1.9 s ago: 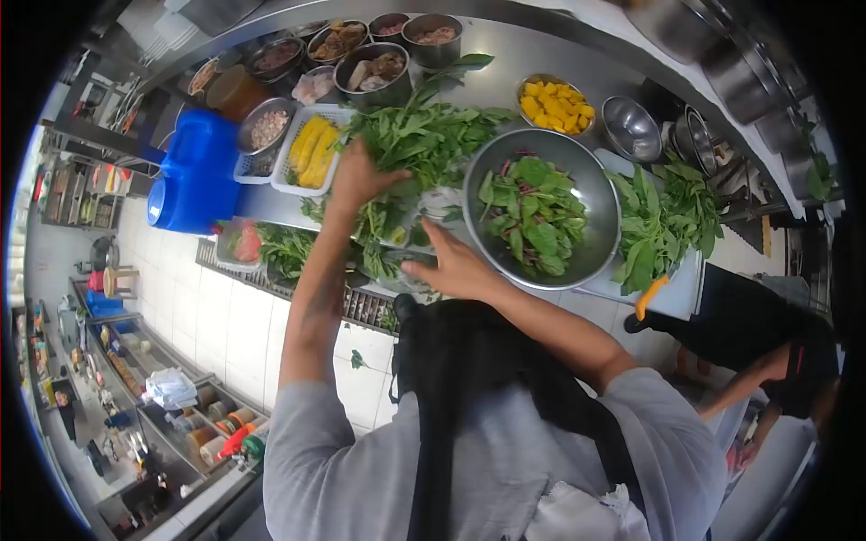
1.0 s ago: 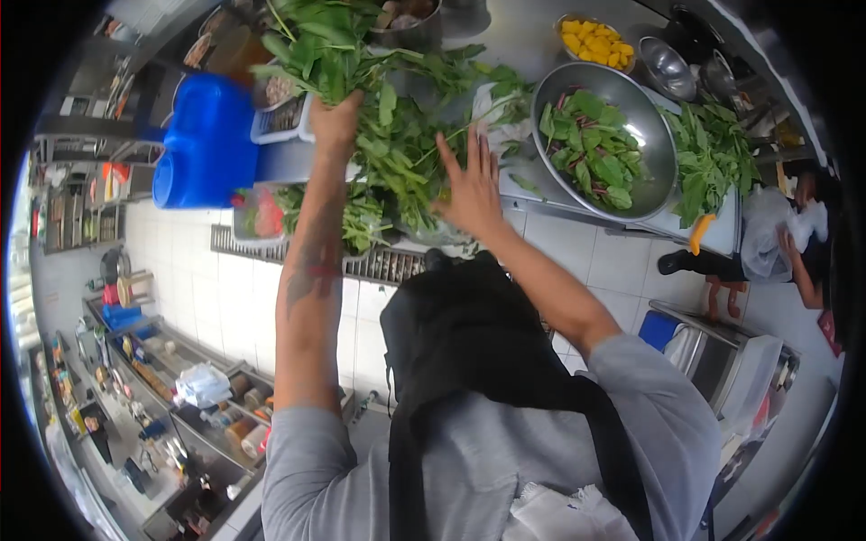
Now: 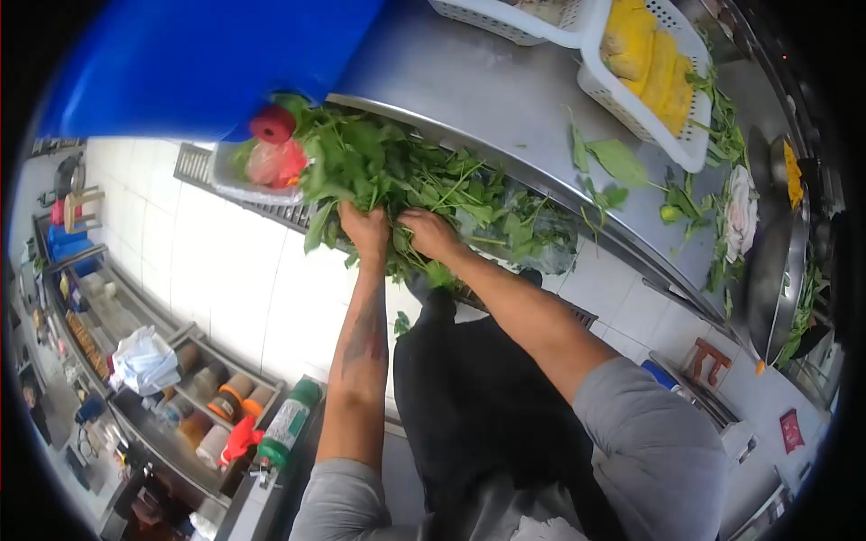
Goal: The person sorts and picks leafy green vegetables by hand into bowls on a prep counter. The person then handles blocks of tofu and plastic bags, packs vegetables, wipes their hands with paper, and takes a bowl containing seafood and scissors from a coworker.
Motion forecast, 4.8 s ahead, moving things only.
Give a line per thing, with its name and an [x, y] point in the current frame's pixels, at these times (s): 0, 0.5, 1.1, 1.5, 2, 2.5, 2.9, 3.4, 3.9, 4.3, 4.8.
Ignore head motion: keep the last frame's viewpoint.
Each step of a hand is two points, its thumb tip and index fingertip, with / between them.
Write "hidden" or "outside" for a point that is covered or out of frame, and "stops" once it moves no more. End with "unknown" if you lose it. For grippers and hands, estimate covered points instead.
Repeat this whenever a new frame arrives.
large bunch of leafy green stems: [368, 169] [410, 191] [404, 194] [389, 192] [412, 154] [420, 172] [389, 192] stops
crumpled white cloth: [740, 212] [740, 212] [740, 212] [740, 212] [740, 212] [740, 212] [740, 212] [740, 212] [740, 212] [738, 190] [777, 126]
left hand: [373, 201]/[359, 187] [394, 196]/[381, 194] [411, 195]/[414, 189] [350, 309]/[355, 302] [407, 321]/[409, 323] [403, 313]/[401, 316] [371, 268]/[361, 256] [473, 203]/[454, 188] [697, 264]/[708, 225] [740, 285]/[763, 248] [759, 187]/[768, 163]
right hand: [412, 234]/[399, 226] [490, 254]/[481, 239] [461, 219]/[453, 198] [403, 209]/[389, 194] [418, 193]/[422, 189] [407, 192]/[407, 185] [459, 309]/[453, 286] [646, 373]/[645, 351] [733, 308]/[740, 288] [770, 224]/[777, 214] unknown

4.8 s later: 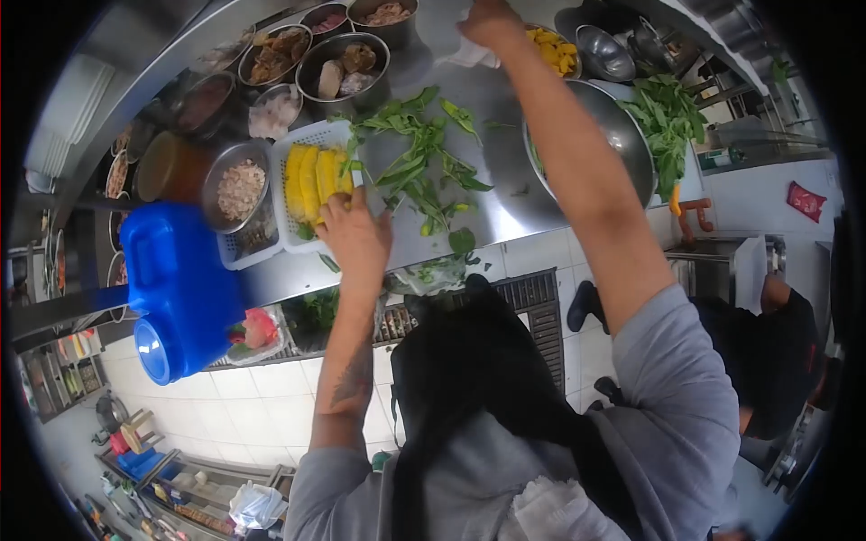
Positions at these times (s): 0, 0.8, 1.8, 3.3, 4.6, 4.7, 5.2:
handful of loose leaf and stem scraps: [422, 160] [444, 182] [319, 305] hidden hidden hidden hidden
small steel bowl heaped with green leaves: [663, 133] [663, 133] [663, 133] [663, 133] [539, 105] [519, 115] [429, 125]
left hand: [376, 209]/[367, 194] [461, 231]/[425, 168] [321, 318]/[310, 309] [376, 325]/[361, 313] [489, 163]/[426, 129] [561, 152]/[532, 83] [467, 151]/[461, 118]
right hand: [457, 23]/[470, 12] [437, 131]/[451, 108] [316, 311]/[316, 298] [407, 335]/[394, 324] [614, 135]/[606, 130] [591, 128]/[582, 134] [547, 130]/[542, 141]

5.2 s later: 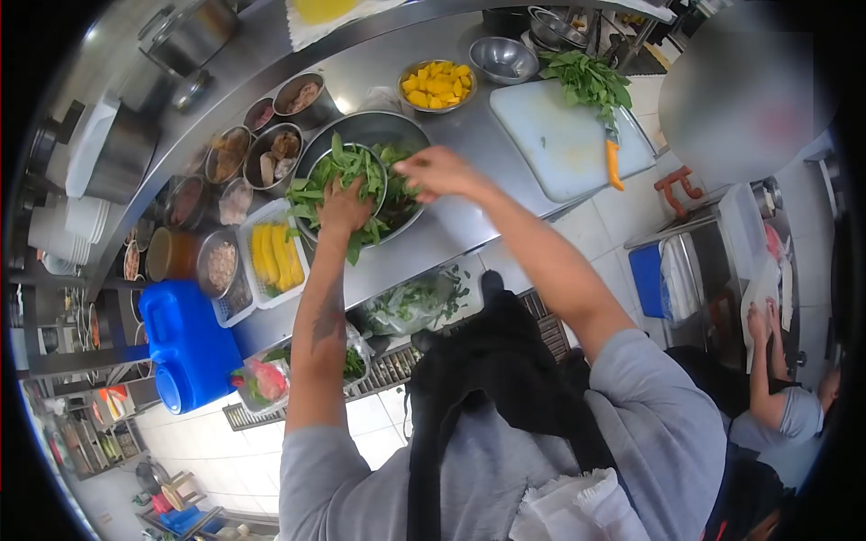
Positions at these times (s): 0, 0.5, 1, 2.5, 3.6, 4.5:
small steel bowl heaped with green leaves: [341, 187] [356, 173] [355, 171] [331, 198] hidden hidden
second heap of green leaves: [589, 80] [589, 80] [563, 84] [380, 153] stops
left hand: [370, 200]/[361, 174] [370, 192]/[365, 163] [379, 185]/[351, 153] [313, 236]/[307, 235] [519, 238]/[518, 224] [570, 281]/[564, 276]
right hand: [405, 164]/[415, 173] [622, 104]/[617, 110] [593, 97]/[585, 93] [544, 138]/[539, 127] [589, 371]/[593, 360] [622, 359]/[611, 353]

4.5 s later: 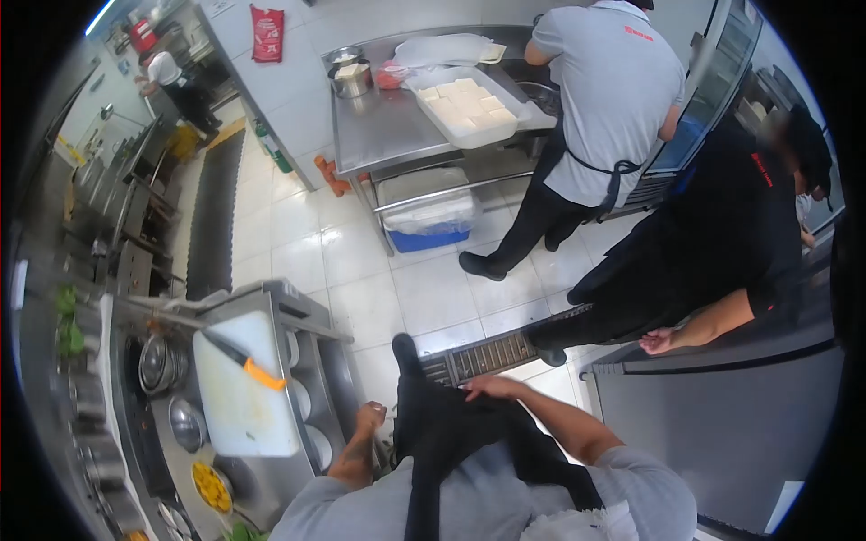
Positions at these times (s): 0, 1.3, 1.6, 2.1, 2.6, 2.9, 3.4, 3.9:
clear plastic bag with red contents: [392, 74] [392, 74] [390, 68] [389, 82] [366, 96] stops
translucent plastic container lid: [440, 50] [440, 50] [440, 50] [440, 50] [440, 50] [418, 67] [452, 53] [449, 53]
left hand: [385, 407]/[381, 408] [359, 113]/[352, 109] [393, 66]/[387, 61] [373, 85]/[378, 85] [350, 96]/[354, 94] stops
right hand: [469, 388]/[463, 392] [477, 275]/[476, 277] [469, 177]/[469, 183] [427, 161]/[433, 165] [391, 93]/[400, 96] [400, 67]/[401, 73] [446, 44]/[448, 45] [444, 46]/[444, 52]

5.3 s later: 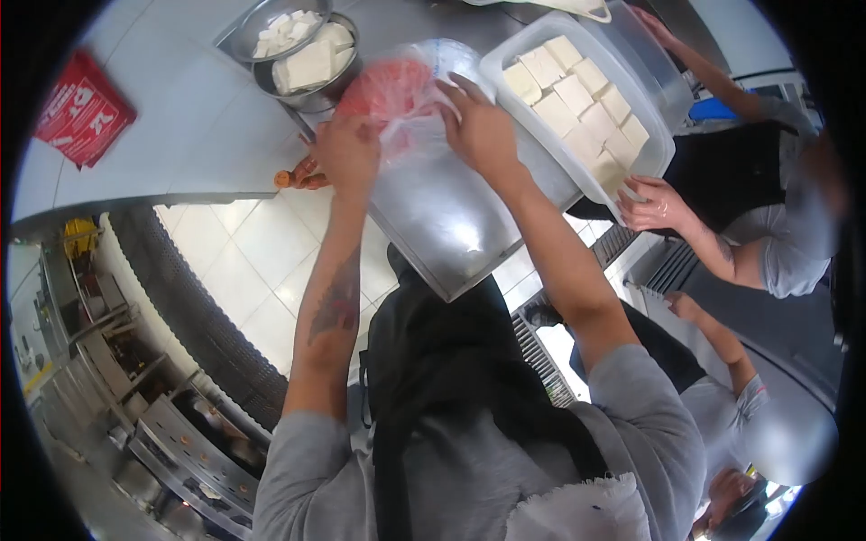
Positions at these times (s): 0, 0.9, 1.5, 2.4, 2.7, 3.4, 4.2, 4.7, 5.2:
clear plastic bag with red contents: [392, 105] [389, 117] [398, 119] [409, 189] [413, 198] [398, 92] stops
left hand: [379, 128]/[368, 118] [391, 176]/[392, 165] [427, 163]/[427, 143] [414, 201]/[421, 184] [407, 160]/[405, 147] [350, 66]/[352, 45] [376, 182]/[399, 129] [398, 310]/[379, 294] [231, 308]/[229, 300]
right hand: [445, 112]/[445, 93] [440, 123]/[431, 107] [464, 160]/[455, 147] [416, 217]/[458, 175] [404, 242]/[478, 217] [385, 180]/[432, 151] [434, 348]/[463, 343] [422, 411]/[441, 411] [414, 417]/[433, 413]

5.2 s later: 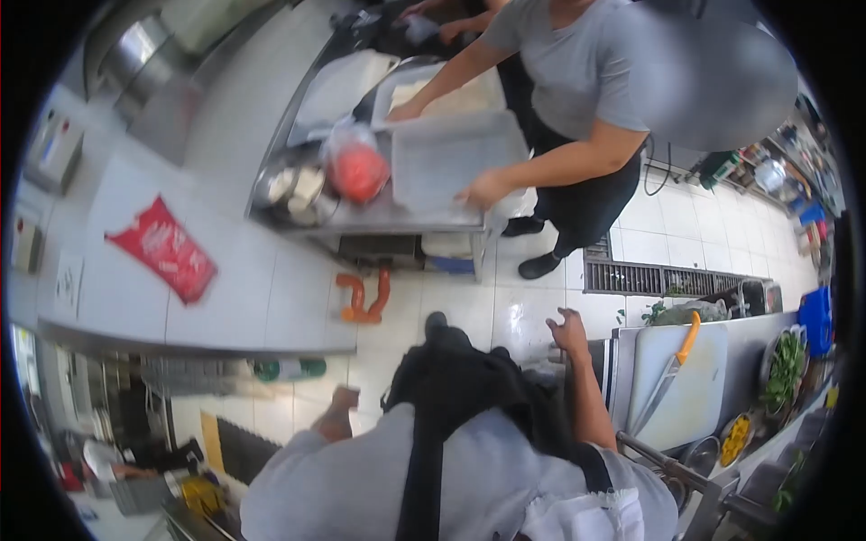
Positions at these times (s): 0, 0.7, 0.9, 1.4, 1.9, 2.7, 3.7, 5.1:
small empty steel bowl: [698, 457] [698, 457] [698, 457] [698, 457] [698, 457] [698, 457] [719, 441] [329, 255]
left hand: [363, 394]/[359, 393] [349, 383]/[347, 389] [336, 380]/[335, 388] [317, 348]/[317, 335] [334, 313]/[335, 316] [578, 348]/[576, 341] [706, 423]/[699, 421] [325, 268]/[322, 273]
right hand: [547, 322]/[560, 311] [467, 320]/[480, 304] [436, 312]/[450, 296] [408, 306]/[425, 302] [454, 351]/[472, 346] [540, 481]/[550, 481] [511, 491]/[516, 496] [354, 290]/[360, 276]

